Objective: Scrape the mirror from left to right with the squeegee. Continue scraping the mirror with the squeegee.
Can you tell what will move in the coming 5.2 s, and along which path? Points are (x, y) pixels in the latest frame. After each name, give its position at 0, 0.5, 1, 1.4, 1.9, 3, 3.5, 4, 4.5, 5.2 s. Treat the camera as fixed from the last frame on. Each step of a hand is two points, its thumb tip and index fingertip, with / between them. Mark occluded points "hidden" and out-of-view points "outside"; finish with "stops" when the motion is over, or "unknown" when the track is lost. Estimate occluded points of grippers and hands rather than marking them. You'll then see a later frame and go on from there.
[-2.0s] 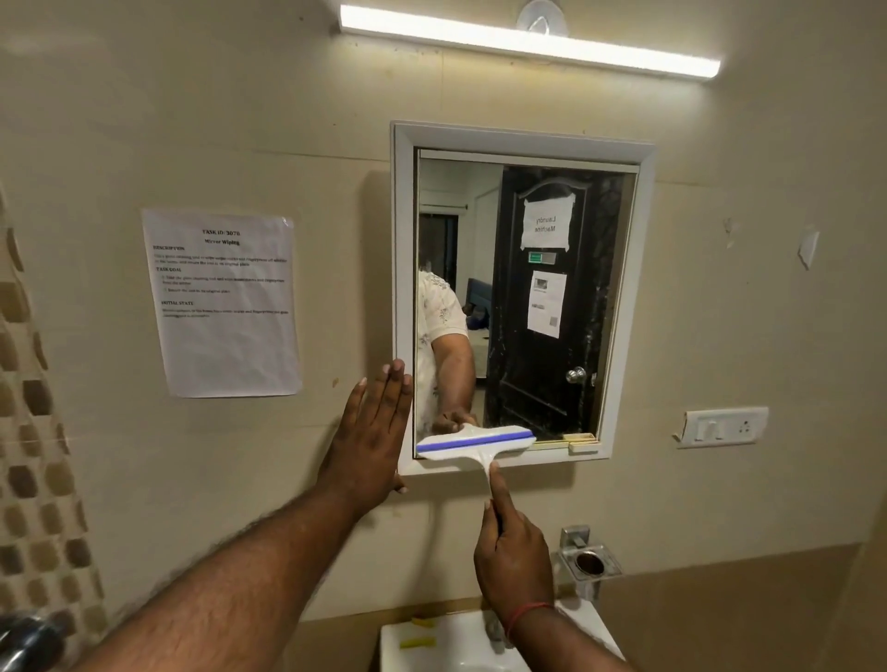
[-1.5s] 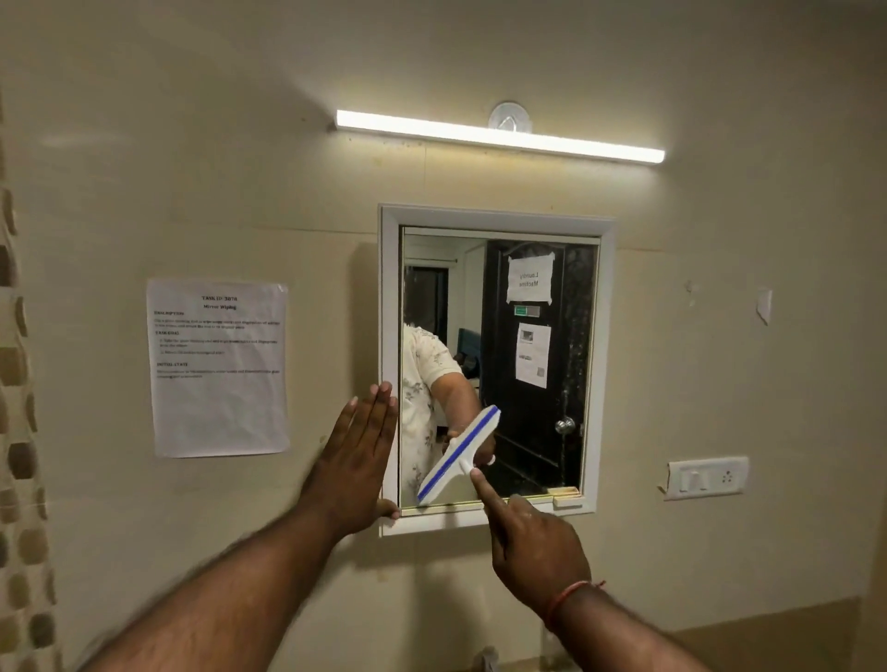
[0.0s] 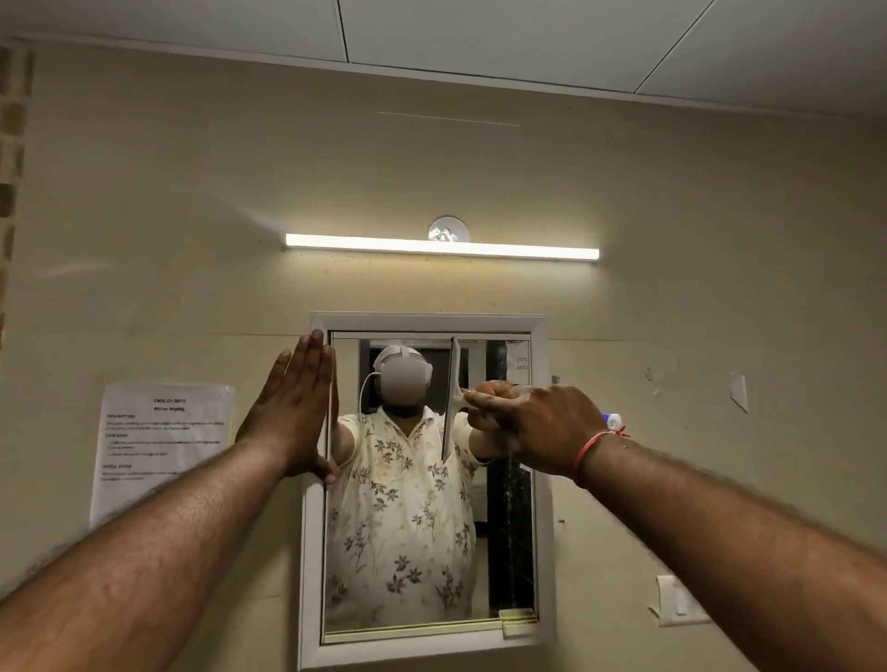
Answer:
white and blue squeegee: (466, 399) (509, 397) (488, 406) (487, 488) (487, 543) (483, 655) (476, 581) (450, 415) (372, 382) (385, 387)
left hand: (347, 484)/(315, 343) (326, 518)/(312, 366) (329, 538)/(312, 392) (326, 621)/(311, 467) outside/(311, 532) outside/(309, 599) (316, 623)/(308, 520) (317, 527)/(312, 401) (319, 492)/(306, 359) (322, 505)/(303, 373)
right hand: (492, 425)/(465, 385) (527, 408)/(515, 380) (495, 425)/(498, 397) (492, 510)/(497, 476) (489, 576)/(500, 539) outside/(494, 647) (476, 612)/(489, 580) (437, 438)/(444, 418) (368, 388)/(380, 365) (384, 400)/(398, 369)

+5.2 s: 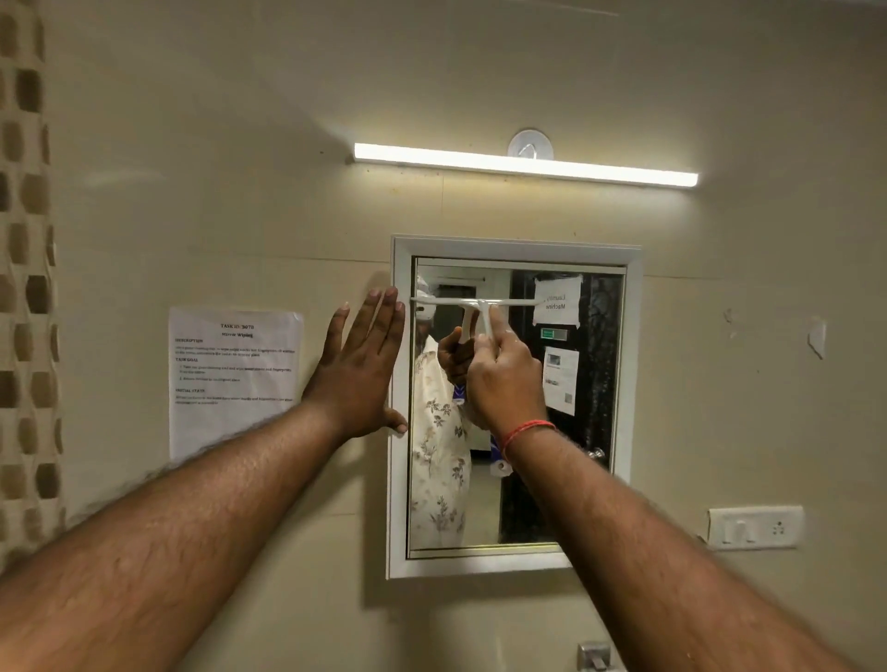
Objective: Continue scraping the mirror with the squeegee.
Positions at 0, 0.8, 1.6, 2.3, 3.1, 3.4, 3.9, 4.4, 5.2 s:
white and blue squeegee: (485, 319) (480, 494) (484, 574) (531, 329) (531, 281) (530, 294) (529, 378) (523, 480) (511, 565)
left hand: (414, 436)/(393, 302) (413, 606)/(398, 473) (404, 665)/(397, 520) (427, 382)/(407, 251) (411, 380)/(403, 245) (417, 389)/(403, 253) (423, 409)/(406, 295) (406, 530)/(398, 408) (391, 599)/(390, 495)
right hand: (487, 333)/(497, 301) (478, 531)/(493, 484) (482, 611)/(493, 559) (533, 342)/(536, 307) (533, 282)/(535, 257) (534, 307)/(533, 278) (526, 396)/(530, 355) (515, 506)/(525, 459) (512, 596)/(520, 542)

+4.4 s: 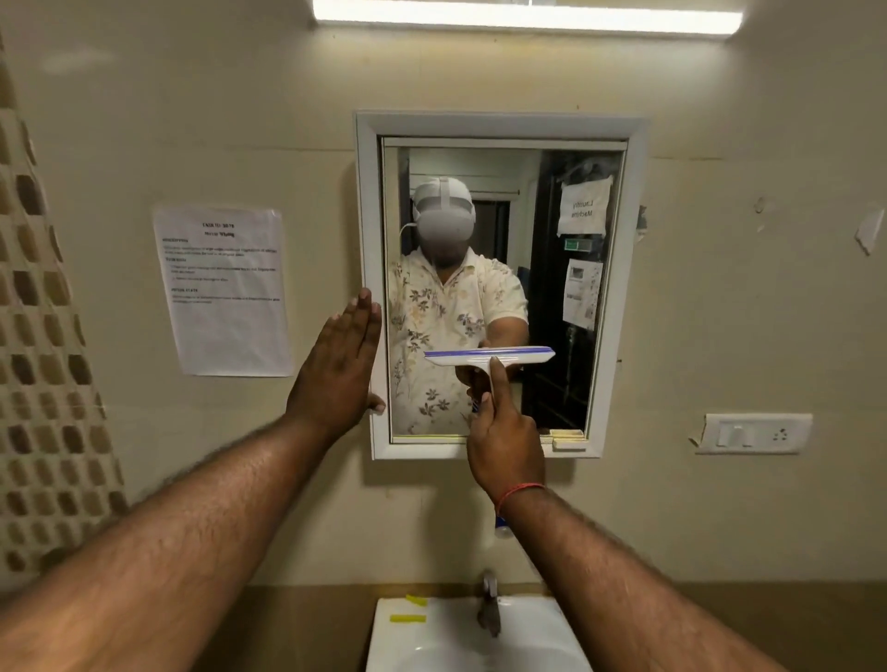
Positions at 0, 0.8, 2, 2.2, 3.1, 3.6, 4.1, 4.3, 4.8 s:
white and blue squeegee: (493, 373) (481, 450) (545, 409) (564, 336) (574, 187) (568, 178) (564, 176) (564, 185) (555, 284)
left hand: (382, 416)/(367, 300) (374, 475)/(368, 385) (359, 520)/(370, 437) (335, 506)/(363, 437) (365, 328)/(363, 174) (373, 323)/(369, 160) (381, 314)/(368, 151) (380, 322)/(368, 162) (377, 397)/(366, 264)
right hand: (484, 396)/(496, 353) (480, 476)/(491, 431) (548, 437)/(540, 420) (576, 366)/(547, 366) (578, 199)/(544, 239) (573, 192)/(532, 215) (571, 182)/(527, 221) (567, 190)/(523, 230) (560, 304)/(529, 338)

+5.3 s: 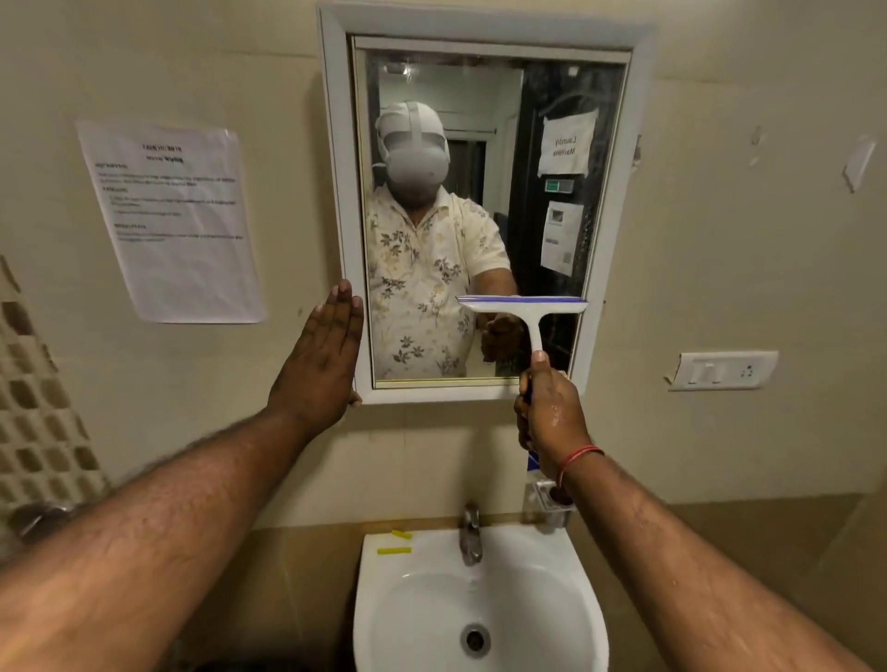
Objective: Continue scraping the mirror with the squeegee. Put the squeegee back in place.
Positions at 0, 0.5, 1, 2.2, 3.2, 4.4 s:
white and blue squeegee: (534, 330) (527, 385) (524, 403) (488, 614) (264, 652) outside
left hand: (359, 401)/(348, 295) (376, 455)/(356, 354) (385, 489)/(358, 390) outside/(380, 576) outside outside
right hand: (541, 350)/(522, 389) (537, 405)/(517, 443) (535, 423)/(519, 461) (494, 616)/(489, 664) (275, 656)/outside outside

